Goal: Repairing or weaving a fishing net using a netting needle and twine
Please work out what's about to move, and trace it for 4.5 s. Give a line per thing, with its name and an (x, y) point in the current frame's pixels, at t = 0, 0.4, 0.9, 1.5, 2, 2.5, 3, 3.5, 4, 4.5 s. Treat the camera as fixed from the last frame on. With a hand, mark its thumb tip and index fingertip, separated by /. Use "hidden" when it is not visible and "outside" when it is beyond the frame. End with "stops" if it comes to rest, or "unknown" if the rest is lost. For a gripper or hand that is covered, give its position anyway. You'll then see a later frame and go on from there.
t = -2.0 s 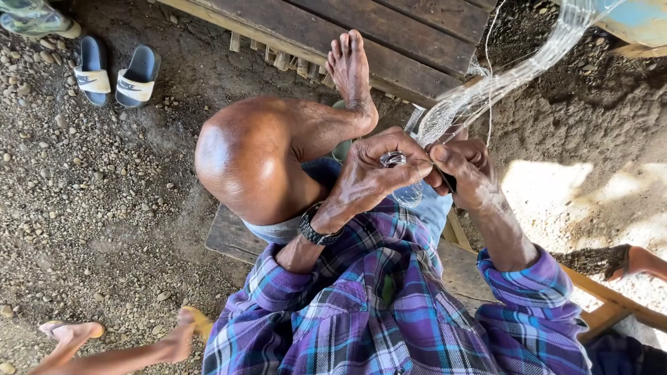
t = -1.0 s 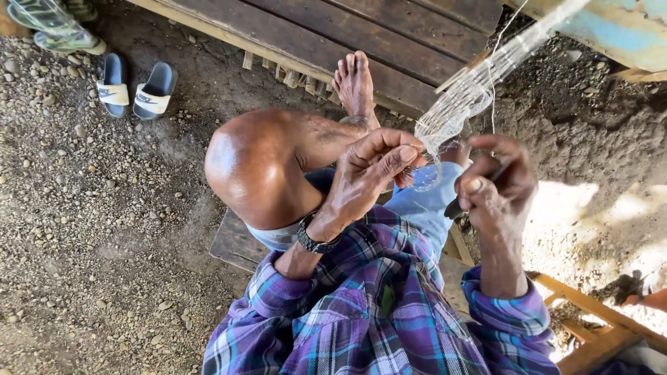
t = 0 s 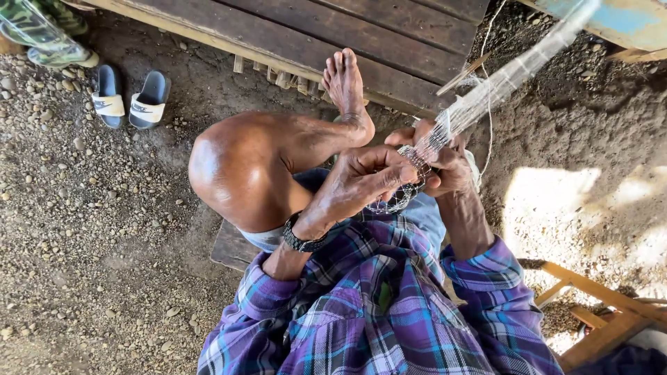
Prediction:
white fishing net: (464, 110) (474, 114) (472, 95) (521, 121) (518, 120) (481, 107) (470, 118) (440, 109) (420, 102) (425, 105)
black-handled knife: (422, 179) (426, 176) (457, 163) (486, 203) (495, 197) (477, 191) (474, 190) (474, 177) (452, 191) (413, 169)
left hand: (410, 169)/(407, 184) (403, 164)/(398, 180) (391, 147)/(392, 147) (486, 170)/(479, 143) (445, 126)/(457, 133) (407, 133)/(425, 135) (418, 160)/(427, 164) (389, 166)/(395, 152) (377, 151)/(379, 161) (374, 167)/(381, 155)
right hand: (431, 155)/(420, 148) (439, 160)/(411, 153) (452, 145)/(445, 139) (475, 180)/(471, 170) (482, 173)/(481, 170) (457, 172)/(456, 167) (450, 183)/(450, 176) (487, 154)/(474, 138) (457, 187)/(440, 183) (407, 174)/(406, 167)

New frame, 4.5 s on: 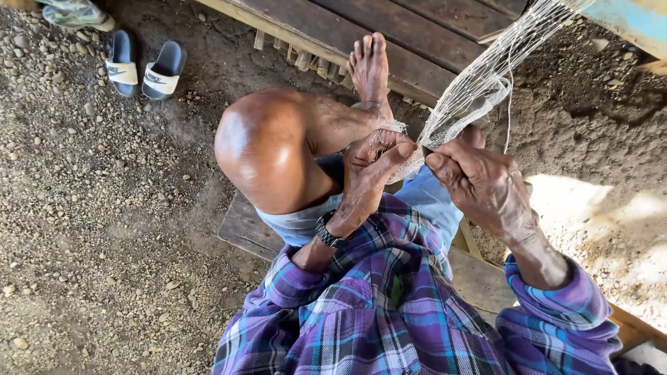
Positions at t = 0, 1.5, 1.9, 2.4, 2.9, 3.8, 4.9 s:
white fishing net: (464, 96) (465, 106) (464, 106) (464, 108) (466, 96) (470, 99) (497, 119)
black-handled knife: (443, 161) (444, 173) (446, 175) (445, 178) (477, 183) (436, 165) (493, 185)
left hand: (402, 156)/(409, 145) (421, 156)/(419, 164) (424, 163)/(424, 167) (431, 169)/(437, 169) (408, 134)/(416, 135) (405, 142)/(411, 146) (438, 149)/(441, 160)
right hand: (436, 166)/(435, 159) (436, 142)/(429, 169) (436, 145)/(431, 176) (432, 150)/(430, 184) (510, 168)/(469, 188) (432, 147)/(415, 134) (491, 159)/(499, 154)

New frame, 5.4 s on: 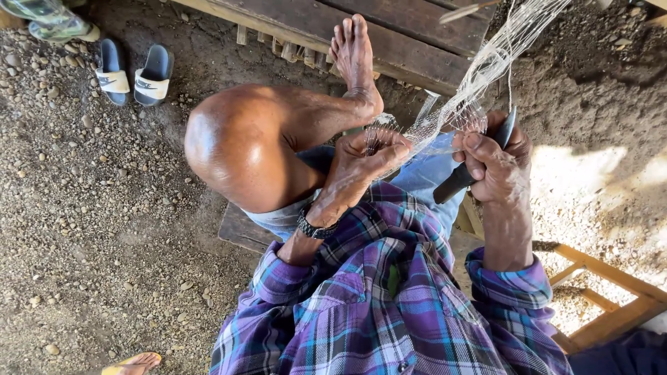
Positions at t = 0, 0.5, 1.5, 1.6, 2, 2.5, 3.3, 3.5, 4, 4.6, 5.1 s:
white fishing net: (467, 92) (439, 86) (446, 85) (445, 85) (443, 87) (443, 90) (452, 110) (449, 112) (448, 120) (449, 133) (423, 120)
black-handled knife: (477, 161) (432, 258) (451, 162) (450, 162) (449, 159) (430, 159) (427, 163) (423, 164) (423, 175) (424, 188) (427, 197)
left hand: (402, 158)/(407, 145) (381, 150)/(383, 137) (366, 146)/(384, 127) (366, 146)/(383, 128) (367, 150)/(381, 134) (376, 151)/(385, 140) (387, 164)/(391, 162) (391, 163)/(392, 164) (393, 167)/(394, 168) (392, 193)/(397, 184) (375, 165)/(379, 159)
right hand: (470, 138)/(478, 129) (432, 218)/(413, 221) (410, 150)/(409, 145) (413, 150)/(411, 144) (412, 149)/(410, 142) (417, 145)/(414, 151) (426, 165)/(427, 163) (409, 147)/(416, 159) (409, 156)/(405, 167) (410, 159)/(405, 179) (432, 183)/(419, 202)

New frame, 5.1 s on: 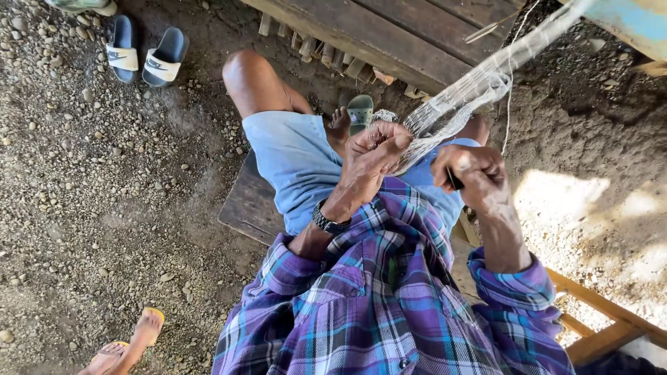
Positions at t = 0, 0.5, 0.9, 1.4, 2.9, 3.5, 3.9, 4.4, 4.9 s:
white fishing net: (461, 98) (461, 80) (467, 84) (466, 70) (474, 90) (471, 92) (472, 88) (449, 74) (447, 67)
black-handled knife: (453, 177) (455, 176) (445, 149) (443, 136) (464, 159) (469, 150) (473, 140) (440, 222) (422, 147)
left hand: (408, 139)/(412, 135) (403, 119)/(410, 118) (402, 124)/(409, 128) (403, 111)/(406, 116) (412, 119)/(416, 115) (405, 101)/(414, 106) (423, 119)/(425, 124) (401, 126)/(401, 120) (402, 119)/(398, 113)
right hand: (462, 161)/(442, 184) (464, 142)/(438, 147) (457, 111)/(453, 117) (432, 112)/(436, 112) (458, 136)/(468, 115) (466, 125)/(467, 112) (465, 112)/(471, 115) (458, 201)/(422, 200) (430, 135)/(422, 141)

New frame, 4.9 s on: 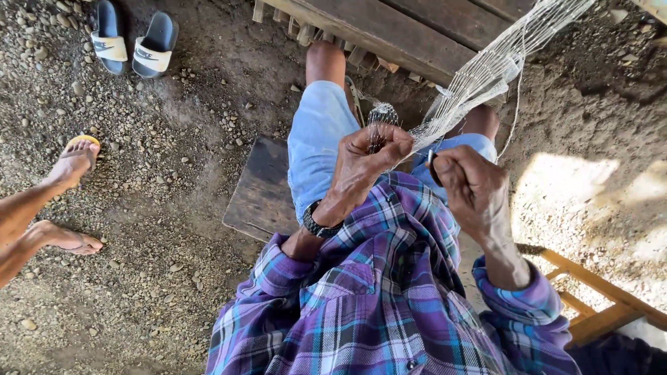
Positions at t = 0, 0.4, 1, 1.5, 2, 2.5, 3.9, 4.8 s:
white fishing net: (466, 92) (463, 94) (464, 98) (464, 109) (466, 109) (469, 110) (450, 96) (464, 98)
black-handled knife: (436, 170) (465, 164) (462, 160) (437, 163) (435, 164) (438, 166) (462, 169) (445, 151)
left hand: (416, 147)/(411, 137) (416, 147)/(409, 140) (419, 149)/(413, 143) (412, 152)/(409, 141) (421, 154)/(418, 144) (426, 158)/(426, 137) (390, 126)/(403, 119) (395, 131)/(407, 135)
right hand: (444, 161)/(435, 162) (422, 146)/(423, 150) (428, 138)/(425, 147) (430, 138)/(426, 152) (428, 131)/(419, 155) (425, 133)/(424, 165) (482, 138)/(457, 145) (431, 136)/(430, 128)

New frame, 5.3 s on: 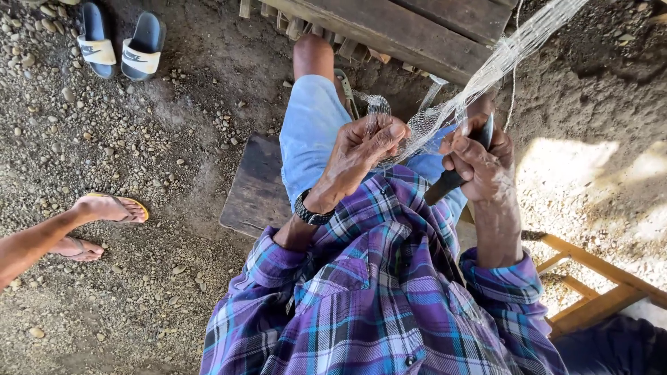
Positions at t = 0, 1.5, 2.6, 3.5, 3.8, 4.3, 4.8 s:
white fishing net: (464, 98) (452, 99) (453, 95) (449, 93) (448, 97) (448, 96) (435, 90)
black-handled knife: (464, 165) (456, 167) (431, 163) (432, 172) (431, 174) (461, 173) (456, 149)
left hand: (403, 127)/(410, 130) (402, 151)/(405, 141) (406, 153)/(408, 147) (424, 158)/(424, 155) (424, 158)/(424, 156) (400, 138)/(402, 135) (387, 125)/(397, 123)
right hand: (457, 141)/(461, 138) (413, 156)/(418, 156) (413, 140)/(414, 166) (424, 138)/(415, 165) (423, 137)/(415, 174) (503, 153)/(451, 170) (451, 128)/(452, 107)

